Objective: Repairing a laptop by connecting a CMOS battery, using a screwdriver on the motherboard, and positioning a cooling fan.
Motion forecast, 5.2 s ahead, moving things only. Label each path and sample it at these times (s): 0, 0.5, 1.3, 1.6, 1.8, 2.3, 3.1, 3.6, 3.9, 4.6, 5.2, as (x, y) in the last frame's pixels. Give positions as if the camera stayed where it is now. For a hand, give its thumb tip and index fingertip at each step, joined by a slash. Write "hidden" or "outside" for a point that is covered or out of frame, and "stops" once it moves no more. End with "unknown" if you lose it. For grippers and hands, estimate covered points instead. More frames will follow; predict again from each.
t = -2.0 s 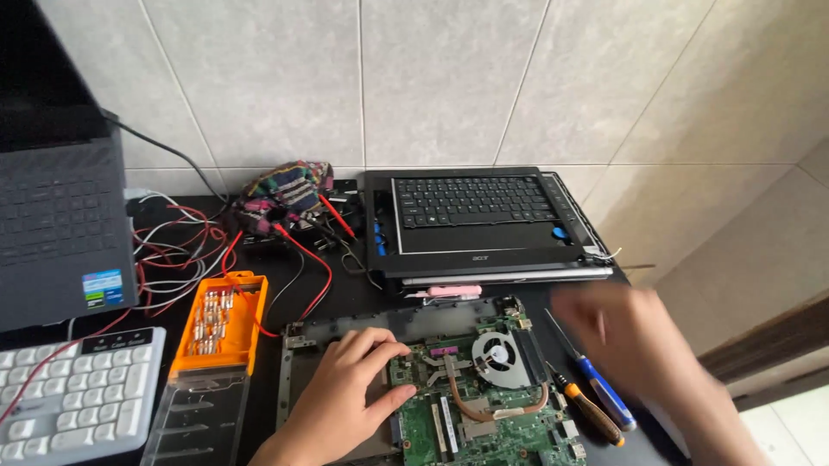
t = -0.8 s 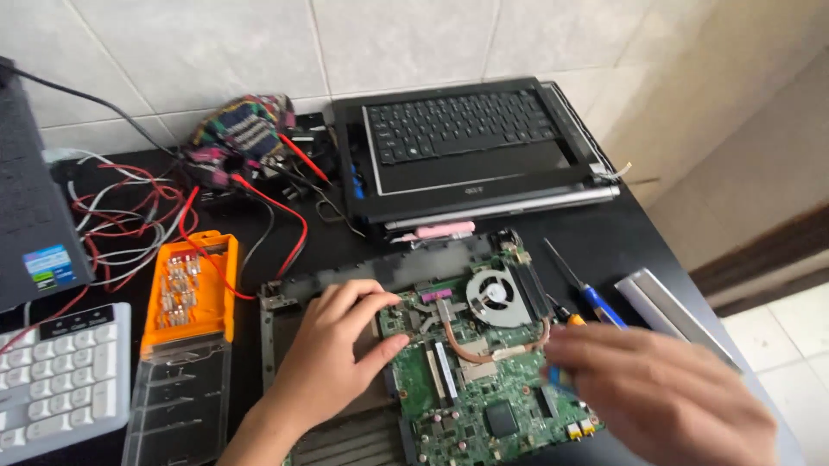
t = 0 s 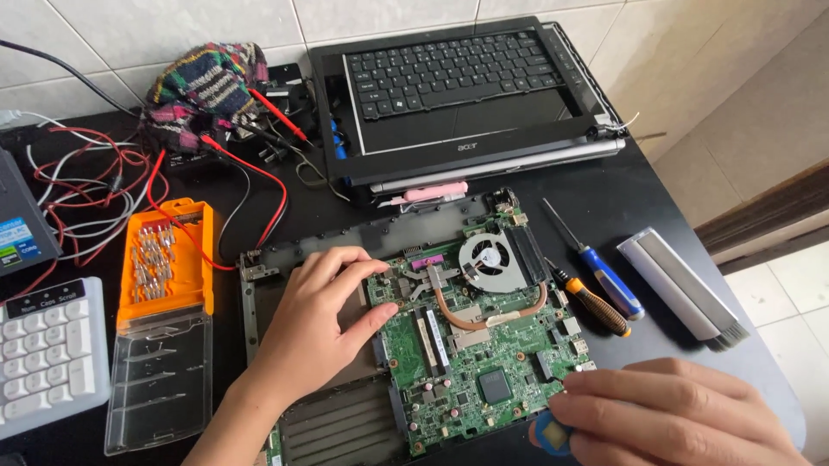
blue CMOS coin battery with wires: (553, 434) (582, 385) (527, 378) (526, 378) (527, 378) (533, 382) (532, 382) (532, 382) (534, 374) (542, 362) (531, 376)
right hand: outside/(553, 435) (572, 398)/(581, 387) (532, 376)/(529, 373) (532, 375)/(527, 374) (535, 374)/(527, 367) (541, 382)/(524, 373) (540, 374)/(519, 369) (536, 424)/(524, 372) (550, 384)/(538, 369) (558, 386)/(550, 367) (541, 410)/(536, 397)

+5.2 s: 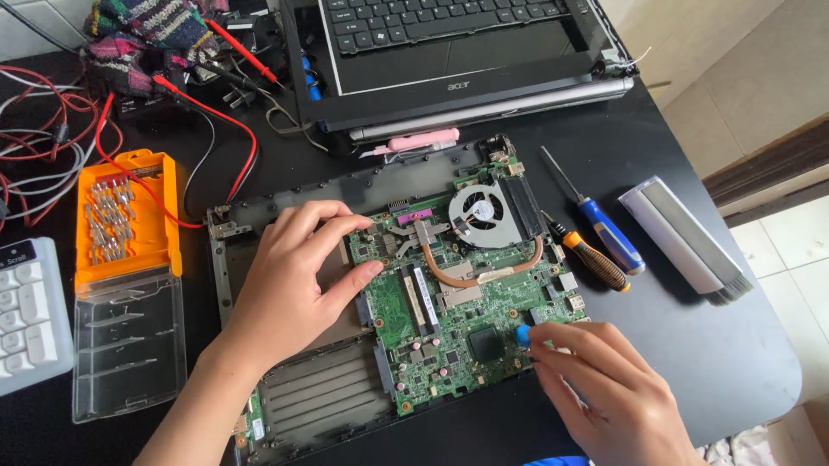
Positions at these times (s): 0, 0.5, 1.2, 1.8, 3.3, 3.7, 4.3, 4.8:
blue CMOS coin battery with wires: (523, 335) (523, 330) (521, 331) (518, 333) (526, 336) (545, 336) (503, 330) (513, 346)
right hand: (534, 369)/(528, 356) (533, 367)/(528, 360) (526, 368)/(524, 356) (524, 347)/(520, 342) (536, 372)/(530, 362) (577, 329)/(560, 330) (531, 333)/(525, 326) (513, 349)/(553, 368)

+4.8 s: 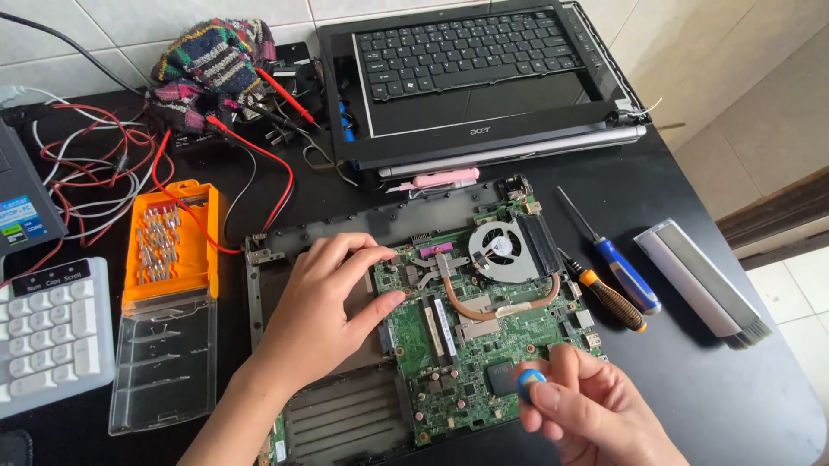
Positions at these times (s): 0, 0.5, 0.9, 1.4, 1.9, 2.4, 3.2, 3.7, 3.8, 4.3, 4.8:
blue CMOS coin battery with wires: (530, 383) (661, 320) (588, 343) (568, 325) (559, 348) (560, 354) (561, 363) (542, 369) stops
right hand: (530, 387)/(570, 408) (672, 331)/(655, 297) (604, 346)/(584, 323) (583, 344)/(568, 306) (560, 358)/(556, 336) (574, 352)/(569, 338) (574, 379)/(569, 368) (555, 396)/(543, 385) (552, 401)/(540, 387) (550, 405)/(535, 381) (541, 413)/(539, 385)

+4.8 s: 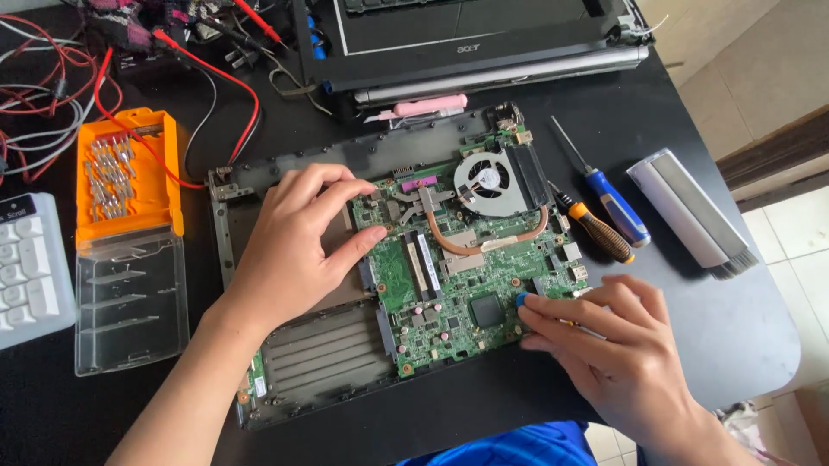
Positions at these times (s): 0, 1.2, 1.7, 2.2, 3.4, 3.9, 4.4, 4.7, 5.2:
blue CMOS coin battery with wires: (522, 300) (521, 299) (527, 306) (530, 311) (520, 357) (449, 389) (456, 429) (468, 426) (515, 372)
right hand: (524, 343)/(524, 316) (530, 341)/(520, 317) (544, 314)/(526, 293) (536, 312)/(524, 294) (511, 374)/(534, 354) (494, 431)/(456, 379) (469, 411)/(486, 399) (492, 451)/(478, 424) (514, 372)/(529, 367)

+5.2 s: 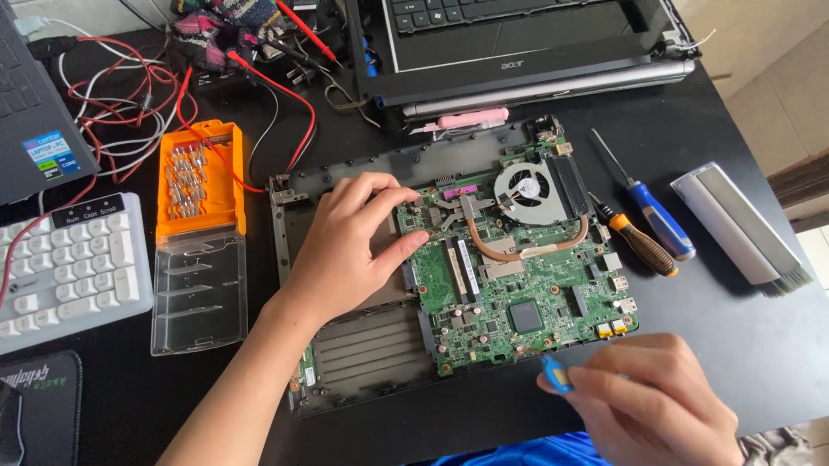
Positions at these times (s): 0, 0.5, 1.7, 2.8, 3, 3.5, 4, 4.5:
blue CMOS coin battery with wires: (557, 375) (591, 300) (563, 302) (589, 348) (592, 351) (581, 366) hidden hidden
right hand: (556, 376)/(572, 372) (593, 316)/(598, 290) (571, 341)/(562, 329) (611, 330)/(599, 325) (608, 337)/(601, 328) (579, 353)/(567, 343) (574, 351)/(561, 339) (572, 351)/(561, 342)

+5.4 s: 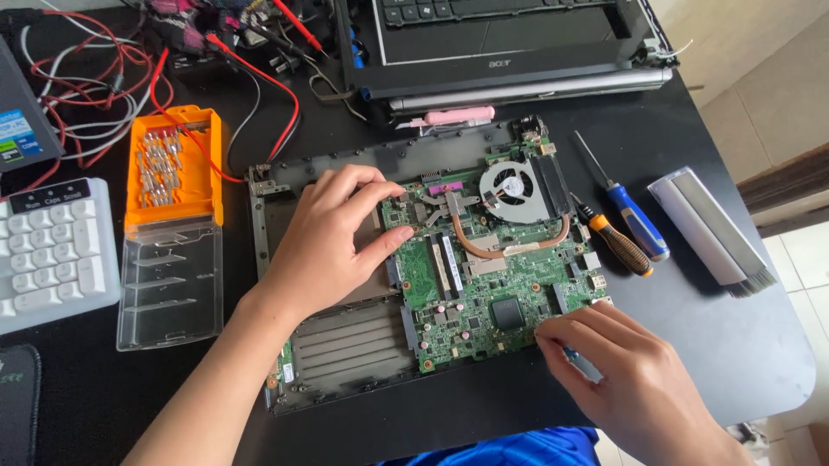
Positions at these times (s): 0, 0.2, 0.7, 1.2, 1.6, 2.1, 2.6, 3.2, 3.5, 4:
blue CMOS coin battery with wires: (570, 353) (572, 353) (551, 351) (529, 348) (510, 346) (492, 350) (501, 333) (501, 321) (505, 312) (535, 284)
right hand: (543, 353)/(534, 338) (542, 354)/(533, 335) (544, 351)/(533, 335) (555, 332)/(547, 331) (523, 318)/(517, 309) (492, 356)/(474, 329) (514, 332)/(501, 314) (521, 334)/(501, 304) (526, 322)/(495, 302) (556, 294)/(532, 283)

